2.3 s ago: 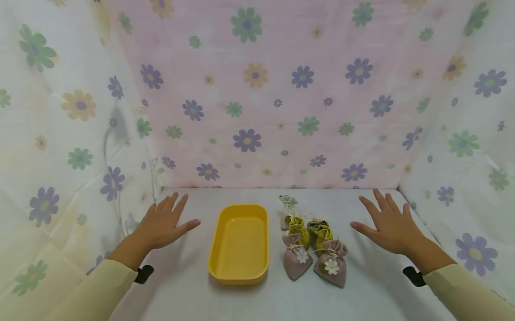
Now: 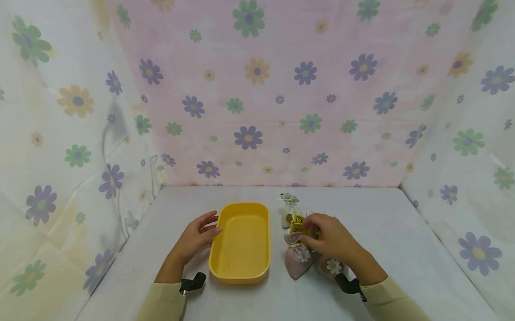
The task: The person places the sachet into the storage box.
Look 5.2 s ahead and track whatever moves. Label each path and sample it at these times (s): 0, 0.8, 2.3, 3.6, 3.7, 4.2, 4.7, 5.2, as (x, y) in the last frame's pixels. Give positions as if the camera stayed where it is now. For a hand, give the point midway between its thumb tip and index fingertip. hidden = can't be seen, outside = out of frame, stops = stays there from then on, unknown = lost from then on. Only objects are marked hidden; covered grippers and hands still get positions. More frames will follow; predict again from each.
pink sachet with white daisy: (297, 259) (296, 258) (294, 258) (283, 236) (281, 234) (268, 232) (255, 228) (249, 222)
right hand: (295, 233) (288, 238) (289, 240) (276, 223) (274, 221) (262, 215) (249, 211) (243, 205)

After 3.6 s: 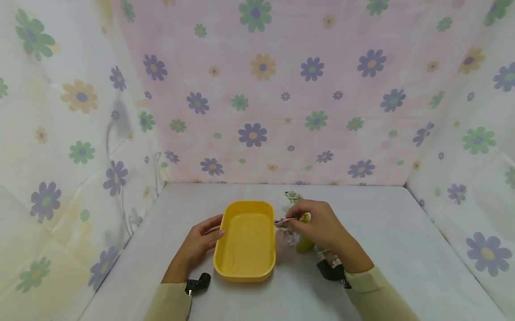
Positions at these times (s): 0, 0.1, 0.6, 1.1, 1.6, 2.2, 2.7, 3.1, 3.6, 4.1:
pink sachet with white daisy: (289, 235) (287, 233) (274, 231) (260, 227) (254, 220) (246, 219) (243, 216) stops
right hand: (282, 221) (279, 220) (268, 214) (254, 209) (248, 203) (239, 204) (237, 200) (234, 202) (234, 204) (246, 205)

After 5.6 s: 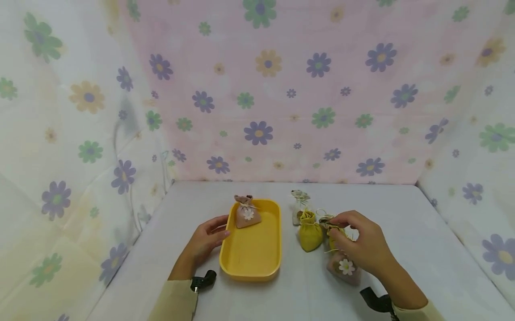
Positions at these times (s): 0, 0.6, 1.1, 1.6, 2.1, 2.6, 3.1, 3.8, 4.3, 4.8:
pink sachet with white daisy: (344, 266) (344, 266) (344, 266) (344, 269) (340, 270) (337, 271) (329, 267) (316, 258) (308, 251) (300, 244)
right hand: (327, 227) (351, 239) (352, 243) (346, 246) (347, 250) (343, 248) (337, 244) (326, 235) (317, 229) (309, 223)

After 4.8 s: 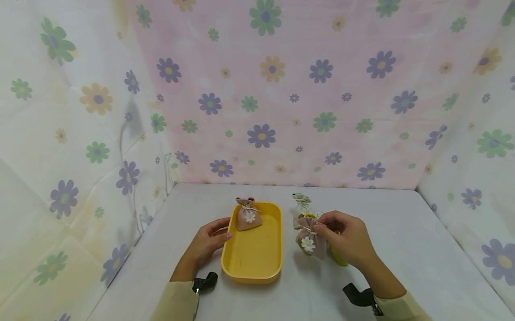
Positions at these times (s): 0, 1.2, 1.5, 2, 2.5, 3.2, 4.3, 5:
pink sachet with white daisy: (311, 239) (289, 220) (283, 217) (276, 213) (270, 207) (269, 212) (269, 217) (269, 217)
right hand: (311, 225) (287, 206) (282, 204) (274, 201) (269, 195) (266, 199) stops

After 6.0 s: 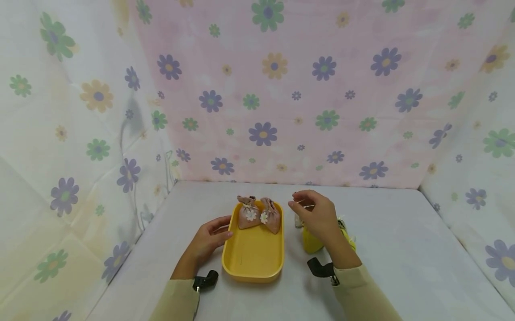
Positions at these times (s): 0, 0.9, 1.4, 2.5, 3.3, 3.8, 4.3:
right hand: (285, 200) (300, 204) (302, 210) (302, 219) stops

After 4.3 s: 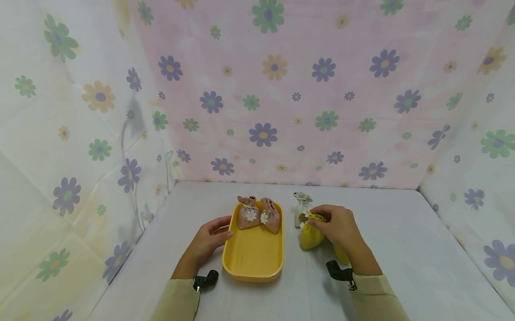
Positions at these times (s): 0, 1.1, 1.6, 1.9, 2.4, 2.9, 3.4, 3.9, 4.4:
yellow drawstring sachet: (311, 234) (306, 228) (302, 226) (296, 223) (285, 220) (273, 223) (262, 226) (256, 226) (249, 231)
right hand: (304, 217) (299, 211) (294, 209) (288, 206) (276, 204) (262, 207) (250, 210) (244, 210) (239, 215)

